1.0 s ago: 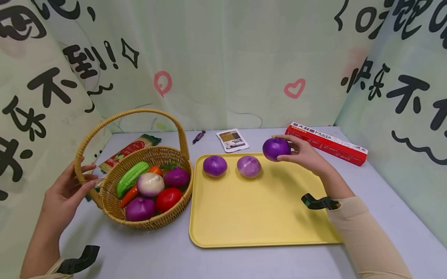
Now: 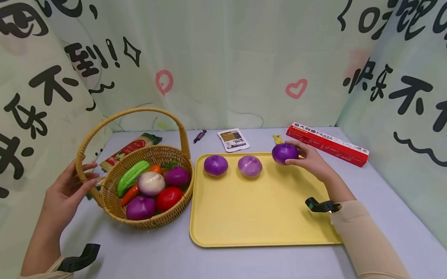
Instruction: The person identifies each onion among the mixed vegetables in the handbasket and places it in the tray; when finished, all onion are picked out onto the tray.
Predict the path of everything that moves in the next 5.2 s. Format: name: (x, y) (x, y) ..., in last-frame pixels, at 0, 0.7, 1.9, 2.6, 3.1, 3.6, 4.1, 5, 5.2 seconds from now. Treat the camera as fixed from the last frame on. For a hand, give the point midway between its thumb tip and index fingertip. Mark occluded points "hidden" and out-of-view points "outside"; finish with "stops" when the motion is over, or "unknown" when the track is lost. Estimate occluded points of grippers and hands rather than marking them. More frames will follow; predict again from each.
dark purple onion: (285, 153) (285, 159) (286, 166) stops
right hand: (290, 151) (290, 155) (292, 163) (296, 156) (295, 153) (288, 150) (278, 149) (243, 148) (234, 149)

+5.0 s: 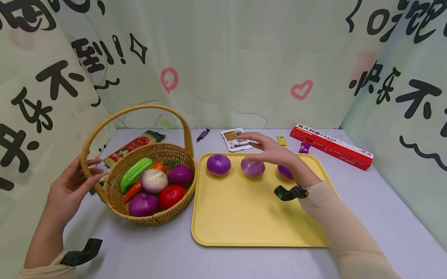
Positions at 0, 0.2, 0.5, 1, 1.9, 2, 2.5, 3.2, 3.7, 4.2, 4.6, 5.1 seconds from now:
white onion: (154, 181) (154, 181) (154, 181) (154, 181) (154, 181) (154, 181) (154, 181) (153, 180) (152, 180) (152, 179) (152, 170) (157, 164)
right hand: (247, 148) (237, 148) (223, 149) (203, 154) (173, 164) (170, 165) (162, 171) (160, 176) (158, 177) (157, 177) (158, 168) (163, 161)

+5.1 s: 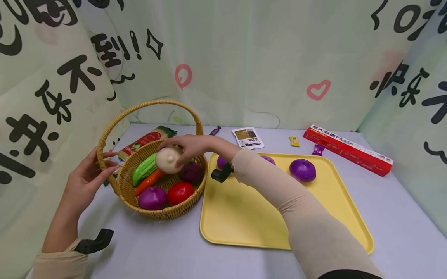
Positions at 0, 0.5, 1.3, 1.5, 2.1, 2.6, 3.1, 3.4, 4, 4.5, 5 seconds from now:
white onion: (169, 160) (177, 155) (191, 156) (194, 157) (203, 164) (212, 166) (220, 170) (224, 175) (227, 184) (229, 190) (230, 197)
right hand: (175, 158) (182, 152) (196, 152) (199, 153) (208, 160) (216, 161) (225, 165) (228, 170) (232, 179) (233, 185) (233, 191)

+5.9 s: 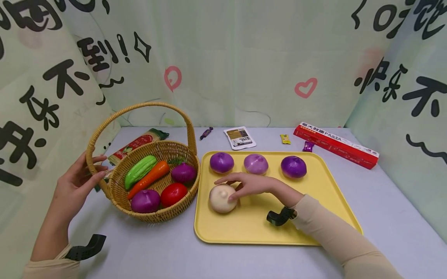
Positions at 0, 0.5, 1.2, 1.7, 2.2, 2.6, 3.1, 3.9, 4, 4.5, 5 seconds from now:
right hand: (228, 190) (231, 184) (228, 173) (218, 164) (209, 161) (201, 160) (190, 160) (171, 163) (170, 164) (160, 167) (154, 170)

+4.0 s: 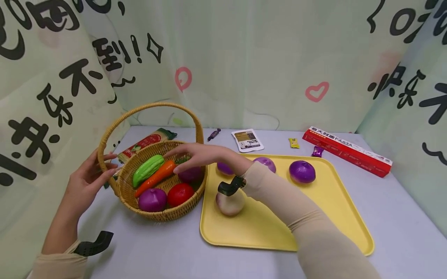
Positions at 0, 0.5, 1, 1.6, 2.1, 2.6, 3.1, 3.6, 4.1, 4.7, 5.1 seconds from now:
right hand: (178, 164) (168, 166) (162, 169) (155, 171) (149, 180) (147, 184) (154, 190) (158, 197) (157, 197) (153, 198) (153, 197)

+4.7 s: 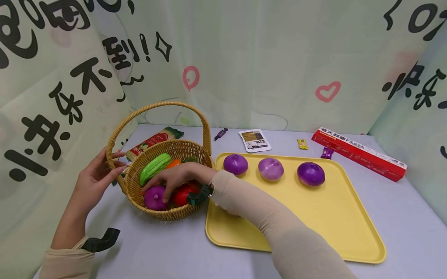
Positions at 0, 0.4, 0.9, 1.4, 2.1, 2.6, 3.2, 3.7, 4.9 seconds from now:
magenta-purple onion: (157, 198) (157, 197) (158, 186) (161, 175) (172, 166) (188, 162) (207, 159) (219, 160) (259, 166)
right hand: (160, 196) (159, 195) (161, 186) (164, 173) (175, 163) (191, 159) (211, 155) (223, 155) (264, 164)

